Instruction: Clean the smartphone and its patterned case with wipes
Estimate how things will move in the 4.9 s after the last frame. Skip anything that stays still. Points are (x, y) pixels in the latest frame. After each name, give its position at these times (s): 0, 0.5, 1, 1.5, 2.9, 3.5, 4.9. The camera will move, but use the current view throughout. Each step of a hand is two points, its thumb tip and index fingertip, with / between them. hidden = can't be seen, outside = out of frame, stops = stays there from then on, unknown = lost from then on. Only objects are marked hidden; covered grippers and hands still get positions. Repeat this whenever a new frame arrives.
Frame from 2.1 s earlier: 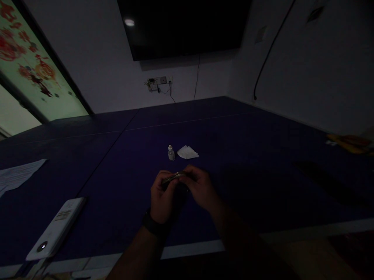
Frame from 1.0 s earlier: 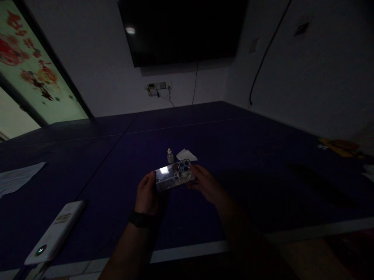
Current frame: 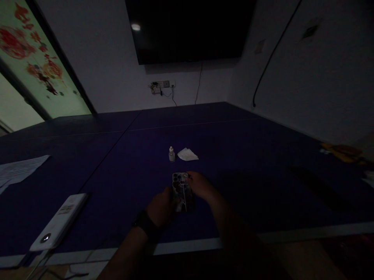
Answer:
left hand: (177, 199)/(176, 200) (179, 199)/(178, 205) (172, 191)/(175, 189) (164, 187)/(167, 180) (158, 181)/(152, 170) stops
right hand: (181, 178)/(182, 175) (183, 179)/(185, 176) (187, 183)/(190, 183) (194, 174)/(196, 170) (196, 173)/(202, 163) stops

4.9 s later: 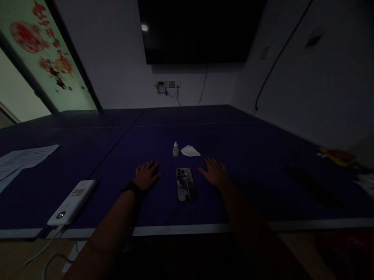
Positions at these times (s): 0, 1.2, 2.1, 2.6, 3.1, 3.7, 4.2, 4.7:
blue smartphone: (186, 184) (186, 185) (193, 176) (190, 164) (184, 166) (178, 164) stops
patterned phone case: (186, 184) (186, 185) (193, 176) (190, 164) (184, 166) (178, 164) stops
left hand: (160, 173)/(158, 164) (157, 171)/(158, 166) (158, 172)/(159, 166) (171, 157)/(175, 162) (174, 156)/(187, 158) (170, 155)/(181, 157) stops
right hand: (199, 168)/(204, 161) (179, 173)/(188, 171) (181, 160)/(183, 162) (196, 151)/(181, 153) (192, 153)/(179, 153) (193, 152)/(191, 154) (189, 157)/(188, 158) (190, 158)/(188, 158)

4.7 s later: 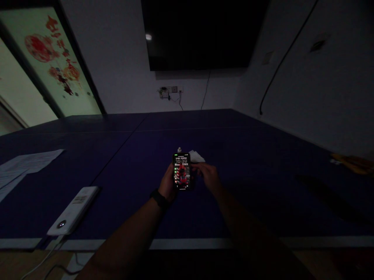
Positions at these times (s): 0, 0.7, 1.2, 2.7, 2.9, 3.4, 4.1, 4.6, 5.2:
blue smartphone: (182, 171) (180, 171) (190, 168) (186, 179) stops
patterned phone case: (182, 171) (180, 171) (190, 168) hidden hidden hidden (186, 180) stops
left hand: (174, 162)/(184, 163) (174, 162)/(183, 163) (181, 166)/(187, 160) (189, 177)/(187, 181) (188, 178)/(186, 183) (185, 176)/(183, 183) (186, 180)/(184, 184) (186, 178)/(182, 185) (186, 173)/(178, 182)
right hand: (195, 165)/(193, 165) (194, 165)/(191, 165) (197, 160)/(190, 161) (190, 175)/(185, 179) (192, 176)/(185, 179) (190, 176)/(185, 181) (191, 179)/(186, 182) (194, 178)/(187, 181) (189, 172)/(187, 181)

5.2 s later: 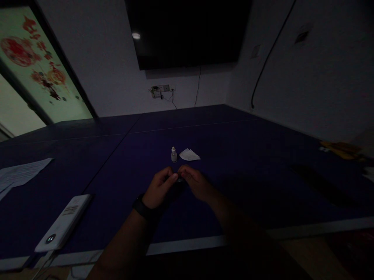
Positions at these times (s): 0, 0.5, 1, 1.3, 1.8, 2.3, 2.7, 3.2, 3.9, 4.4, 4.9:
blue smartphone: (178, 180) (177, 177) (175, 179) (177, 180) (178, 182) (183, 180) (182, 180) (181, 180) (184, 179) (188, 172) (197, 179)
patterned phone case: (178, 180) (177, 177) (175, 179) (177, 180) (178, 182) (181, 179) (179, 179) (177, 180) (177, 179) (172, 176) (170, 184)
left hand: (178, 174)/(171, 183) (176, 167)/(168, 177) (176, 165)/(170, 174) (178, 167)/(174, 176) (180, 167)/(179, 178) (178, 168)/(180, 164) (183, 171)/(179, 168) (181, 163)/(178, 168) (181, 163)/(179, 169) (166, 155)/(171, 167) (169, 160)/(167, 168)
right hand: (182, 172)/(180, 181) (178, 175)/(177, 169) (173, 178)/(174, 169) (173, 178)/(176, 171) (175, 179)/(177, 179) (175, 187)/(182, 176) (174, 192)/(177, 174) (173, 198)/(178, 175) (174, 195)/(184, 174) (180, 180)/(186, 164) (196, 153)/(190, 156)

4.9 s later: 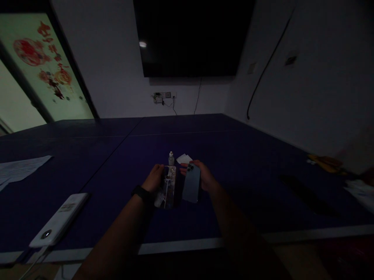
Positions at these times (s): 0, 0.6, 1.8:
left hand: (166, 163)/(164, 171) (163, 172)/(162, 177) (160, 173)/(160, 176)
right hand: (191, 159)/(186, 161) (184, 167)/(183, 166) (185, 167)/(186, 164)

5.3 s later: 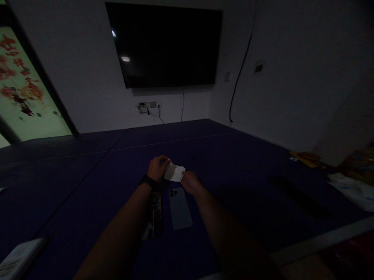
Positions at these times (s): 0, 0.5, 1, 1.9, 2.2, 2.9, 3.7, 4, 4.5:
patterned phone case: (153, 215) (153, 215) (153, 215) (153, 215) (153, 215) (153, 215) (150, 207) (145, 194) (152, 202)
small white bottle cap: (169, 161) (169, 159) (163, 154) (155, 161) (155, 166) stops
left hand: (169, 159)/(170, 161) (168, 156)/(168, 159) (162, 152)/(163, 154) (155, 158)/(155, 160) (157, 166)/(155, 168) (148, 167)/(145, 170) (160, 213)/(149, 208) (135, 176)/(157, 178) (140, 184)/(158, 188)

